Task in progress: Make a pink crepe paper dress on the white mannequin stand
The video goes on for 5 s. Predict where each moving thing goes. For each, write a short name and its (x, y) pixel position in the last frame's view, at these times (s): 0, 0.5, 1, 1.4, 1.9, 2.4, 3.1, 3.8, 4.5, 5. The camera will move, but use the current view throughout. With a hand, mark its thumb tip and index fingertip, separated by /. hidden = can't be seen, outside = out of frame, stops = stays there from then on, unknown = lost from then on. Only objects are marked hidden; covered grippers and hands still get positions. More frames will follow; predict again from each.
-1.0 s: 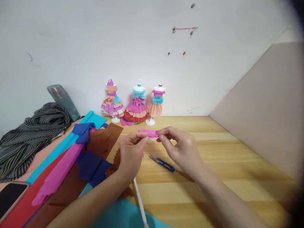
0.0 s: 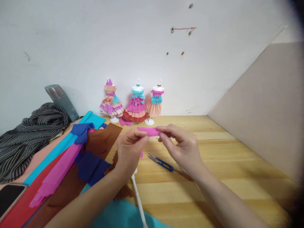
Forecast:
left hand: (150, 136)/(148, 135) (147, 136)/(147, 132) (147, 135)/(148, 133) (149, 136)/(147, 135) (149, 136)/(146, 129) (146, 135)/(146, 133) (148, 137)/(147, 135) (147, 135)/(146, 132) (147, 136)/(147, 135) (147, 137)/(148, 137)
right hand: (161, 134)/(155, 130) (161, 133)/(154, 132) (161, 134)/(156, 135) (161, 134)/(157, 135) (161, 135)/(156, 132) (161, 134)/(155, 135) (160, 135)/(157, 135) (162, 135)/(155, 135) (160, 135)/(153, 133) (155, 140)/(152, 133)

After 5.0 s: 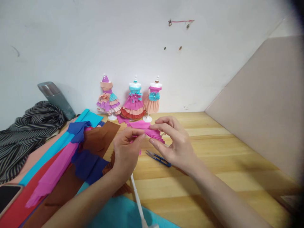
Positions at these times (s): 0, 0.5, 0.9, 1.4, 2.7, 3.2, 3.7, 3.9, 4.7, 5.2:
left hand: (145, 134)/(145, 134) (147, 136)/(149, 138) (145, 134)/(146, 134) (147, 134)/(147, 133) (149, 135)/(148, 135) (160, 150)/(157, 130) (152, 135)/(153, 132) (151, 135)/(151, 133) (152, 135)/(149, 133) (150, 135)/(146, 127)
right hand: (152, 137)/(149, 130) (155, 136)/(152, 138) (156, 131)/(155, 135) (154, 133)/(156, 137) (157, 135)/(158, 141) (159, 137)/(160, 141) (153, 134)/(156, 140) (154, 134)/(157, 140) (156, 135)/(159, 142) (157, 134)/(150, 131)

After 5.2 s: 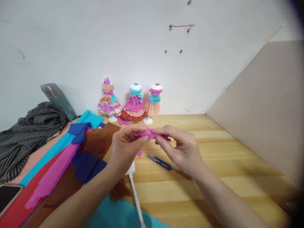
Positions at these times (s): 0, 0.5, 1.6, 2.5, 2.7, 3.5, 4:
left hand: (151, 137)/(146, 130) (137, 121)/(148, 131) (151, 141)/(148, 126) (152, 141)/(147, 130) (151, 139)/(146, 128) (148, 138)/(148, 132) (148, 138)/(150, 124)
right hand: (158, 137)/(150, 133) (154, 138)/(153, 136) (159, 135)/(149, 132) (157, 136)/(147, 135) (158, 137)/(147, 136) (159, 136)/(150, 138) (159, 135)/(155, 137)

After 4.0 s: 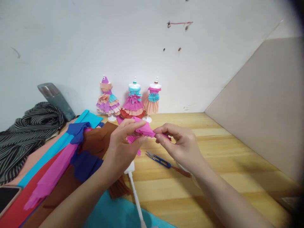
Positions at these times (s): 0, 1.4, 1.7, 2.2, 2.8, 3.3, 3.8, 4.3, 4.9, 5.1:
left hand: (146, 137)/(148, 123) (151, 139)/(148, 135) (149, 138)/(148, 138) (152, 138)/(147, 138) (149, 137)/(149, 136) (154, 144)/(154, 131) (152, 141)/(151, 135) (149, 138)/(147, 134) (148, 136)/(144, 130) (148, 136)/(144, 129)
right hand: (157, 134)/(154, 136) (158, 133)/(153, 137) (157, 134)/(151, 135) (157, 135)/(151, 136) (158, 135)/(155, 138) (160, 136)/(158, 141) (157, 138)/(153, 141) (155, 135)/(153, 141) (154, 135)/(147, 135) (154, 135)/(147, 134)

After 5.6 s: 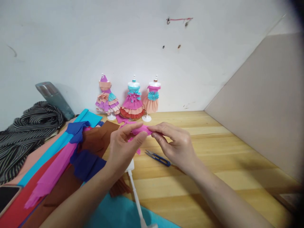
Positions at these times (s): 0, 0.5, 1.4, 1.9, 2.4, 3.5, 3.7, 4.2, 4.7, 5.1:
left hand: (147, 132)/(144, 124) (145, 130)/(144, 126) (147, 135)/(148, 132) (143, 133)/(149, 133) (143, 134)/(145, 135) (145, 134)/(143, 130) (144, 134)/(142, 129) (143, 133)/(143, 135) (147, 136)/(146, 137) (149, 137)/(147, 138)
right hand: (155, 132)/(145, 131) (155, 133)/(145, 131) (154, 133)/(147, 135) (154, 131)/(150, 135) (155, 133)/(153, 138) (156, 133)/(150, 136) (156, 133)/(148, 132) (156, 132)/(149, 134) (157, 136)/(153, 138) (157, 137)/(153, 139)

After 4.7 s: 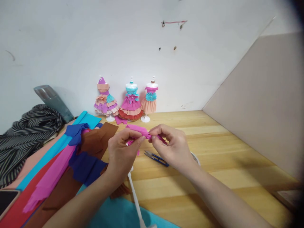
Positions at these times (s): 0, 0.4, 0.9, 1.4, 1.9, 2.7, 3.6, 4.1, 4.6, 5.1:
left hand: (145, 137)/(143, 138) (146, 138)/(144, 139) (145, 136)/(141, 133) (144, 135)/(144, 134) (143, 135)/(141, 130) (139, 133)/(142, 133) (142, 135)/(143, 135) (140, 133)/(140, 124) (139, 133)/(142, 130) (140, 134)/(143, 134)
right hand: (154, 137)/(150, 139) (154, 138)/(150, 139) (149, 136)/(149, 139) (148, 137)/(150, 142) (149, 135)/(142, 134) (152, 133)/(149, 137) (153, 139)/(152, 144) (151, 137)/(151, 140) (153, 134)/(142, 131) (153, 135)/(149, 139)

